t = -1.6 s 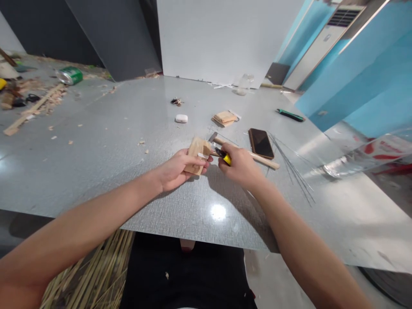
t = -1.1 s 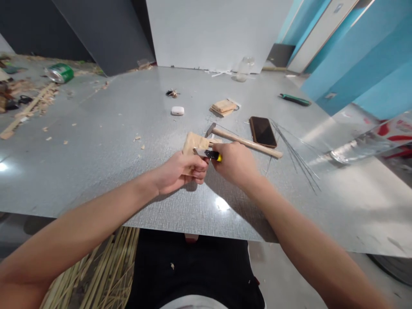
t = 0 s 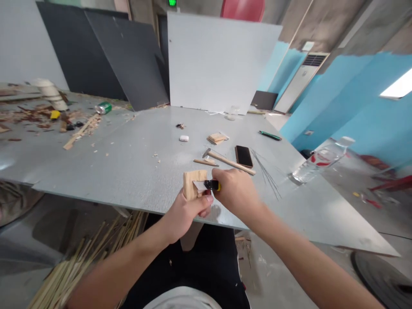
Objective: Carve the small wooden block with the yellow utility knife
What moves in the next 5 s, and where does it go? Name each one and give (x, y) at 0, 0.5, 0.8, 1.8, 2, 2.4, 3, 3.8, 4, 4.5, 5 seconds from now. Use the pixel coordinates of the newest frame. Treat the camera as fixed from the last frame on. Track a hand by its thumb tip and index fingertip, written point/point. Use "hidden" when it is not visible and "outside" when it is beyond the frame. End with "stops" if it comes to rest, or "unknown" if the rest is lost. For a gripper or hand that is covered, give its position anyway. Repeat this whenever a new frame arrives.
small wooden block: (194, 185) (196, 180) (199, 186) (211, 186) (197, 174) (201, 159) (194, 156) stops
yellow and black utility knife: (216, 185) (230, 154) (217, 187) (237, 145) (222, 168) (222, 160) (218, 163) (212, 168) (213, 168) (214, 165) (217, 162)
left hand: (217, 195)/(207, 199) (225, 183)/(217, 184) (213, 195)/(210, 194) (224, 195)/(219, 202) (209, 177)/(205, 180) (209, 160)/(207, 160) (204, 154)/(199, 155) (206, 156)/(202, 157) (205, 155)/(201, 157) (203, 155)/(201, 156) (199, 155)/(199, 153)
right hand: (219, 186)/(216, 185) (231, 157)/(226, 156) (219, 188)/(216, 190) (234, 151)/(230, 150) (222, 169)/(218, 171) (218, 161)/(218, 163) unknown

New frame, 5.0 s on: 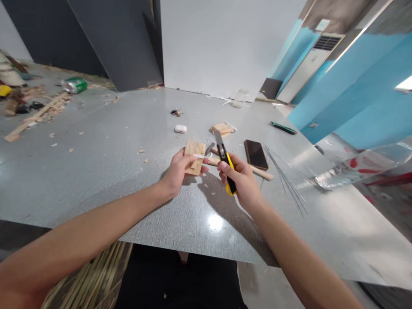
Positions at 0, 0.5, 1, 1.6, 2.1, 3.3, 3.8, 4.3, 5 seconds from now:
small wooden block: (194, 158) (199, 160) (197, 159) (195, 154) (196, 156) (199, 162) (193, 170) (214, 209) (195, 172)
yellow and black utility knife: (226, 167) (221, 169) (218, 168) (213, 163) (216, 165) (222, 160) (214, 173) (235, 152) (215, 173)
left hand: (200, 157)/(200, 152) (219, 172)/(206, 167) (218, 170)/(202, 162) (218, 158)/(200, 159) (209, 161)/(202, 158) (217, 167)/(210, 163) (214, 178)/(203, 175) (223, 202)/(210, 207) (208, 187)/(207, 181)
right hand: (216, 163)/(218, 160) (215, 172)/(225, 178) (212, 170)/(221, 179) (209, 165)/(210, 171) (210, 166)/(211, 170) (217, 160)/(218, 170) (209, 176)/(218, 186) (231, 152)/(228, 159) (214, 176)/(213, 176)

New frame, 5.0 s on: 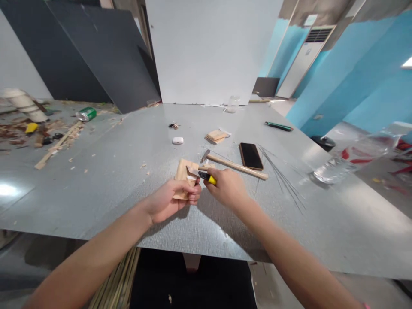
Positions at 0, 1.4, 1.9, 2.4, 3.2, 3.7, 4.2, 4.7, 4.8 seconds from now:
small wooden block: (186, 179) (190, 185) (190, 189) (190, 199) (191, 186) (193, 164) (193, 171) (191, 169) (190, 170)
yellow and black utility knife: (209, 178) (214, 182) (220, 162) (218, 193) (207, 164) (220, 161) (216, 168) stops
left hand: (197, 191)/(198, 185) (212, 194)/(205, 194) (219, 205)/(212, 201) (208, 203)/(202, 211) (213, 204)/(205, 198) (206, 162)/(202, 167) (203, 173)/(200, 167) (202, 171)/(197, 165) (199, 168)/(196, 164)
right hand: (209, 180)/(208, 181) (213, 182)/(209, 179) (221, 163)/(219, 166) (220, 193)/(217, 192) (214, 166)/(212, 166) (218, 164)/(216, 165) (212, 168)/(211, 172) (209, 169)/(213, 176) (210, 169)/(214, 176)

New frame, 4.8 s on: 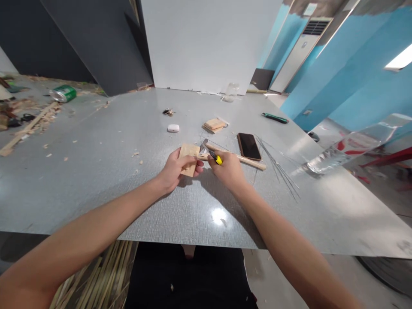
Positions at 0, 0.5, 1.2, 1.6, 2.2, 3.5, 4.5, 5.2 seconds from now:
yellow and black utility knife: (217, 159) (216, 158) (217, 159) (216, 159) (214, 159) (207, 162) (208, 159) (212, 151)
left hand: (199, 157)/(196, 153) (190, 154)/(196, 151) (195, 158)/(197, 152) (196, 150)/(197, 152) (196, 160)/(199, 153) (205, 156)/(196, 162) (206, 155)/(196, 168) (208, 156)/(199, 166)
right hand: (209, 159)/(214, 166) (208, 158)/(216, 166) (208, 158)/(214, 167) (207, 158)/(215, 167) (204, 158)/(209, 160) (201, 159)/(205, 163) (201, 160)/(203, 164) (212, 149)/(213, 157)

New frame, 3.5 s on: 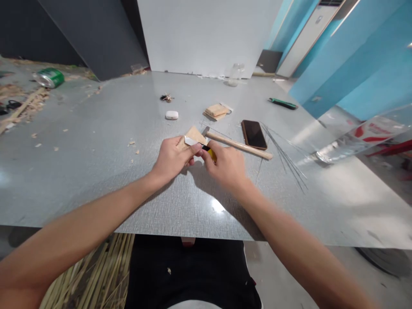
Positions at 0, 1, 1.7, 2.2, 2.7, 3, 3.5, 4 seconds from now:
yellow and black utility knife: (209, 151) (210, 148) (214, 139) (212, 148) (211, 152) (208, 148) (209, 149) (210, 151)
left hand: (207, 144)/(197, 151) (208, 142)/(197, 158) (209, 144)/(200, 156) (205, 146)/(199, 145) (210, 153)/(197, 150) (209, 144)/(194, 147) (207, 141)/(195, 143) (205, 151)/(193, 134)
right hand: (202, 148)/(207, 153) (202, 149)/(204, 153) (214, 137)/(215, 146) (203, 148)/(213, 159) (201, 152)/(213, 163) (199, 148)/(207, 160) (197, 146)/(206, 159) (199, 151)/(200, 156)

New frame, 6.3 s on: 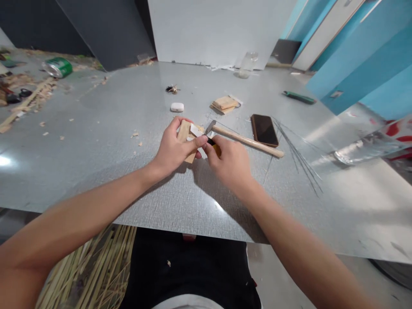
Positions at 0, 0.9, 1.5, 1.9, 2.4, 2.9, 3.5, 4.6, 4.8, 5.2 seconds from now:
yellow and black utility knife: (212, 144) (213, 146) (223, 138) (217, 147) (212, 143) (219, 139) (214, 146) (214, 145) (219, 161) (218, 166)
left hand: (215, 138)/(192, 128) (215, 139)/(191, 126) (215, 141)/(196, 129) (216, 145)/(200, 139) (216, 137)/(197, 140) (201, 129)/(199, 132) (214, 146)/(201, 140) (216, 145)/(205, 140) (217, 146)/(206, 137) (216, 152)/(210, 137)
right hand: (203, 144)/(212, 155) (203, 146)/(214, 156) (213, 134)/(227, 149) (203, 145)/(214, 158) (208, 138)/(215, 149) (209, 137)/(222, 150) (204, 145)/(216, 157) (202, 141)/(215, 157) (202, 144)/(213, 159) (205, 149)/(209, 161)

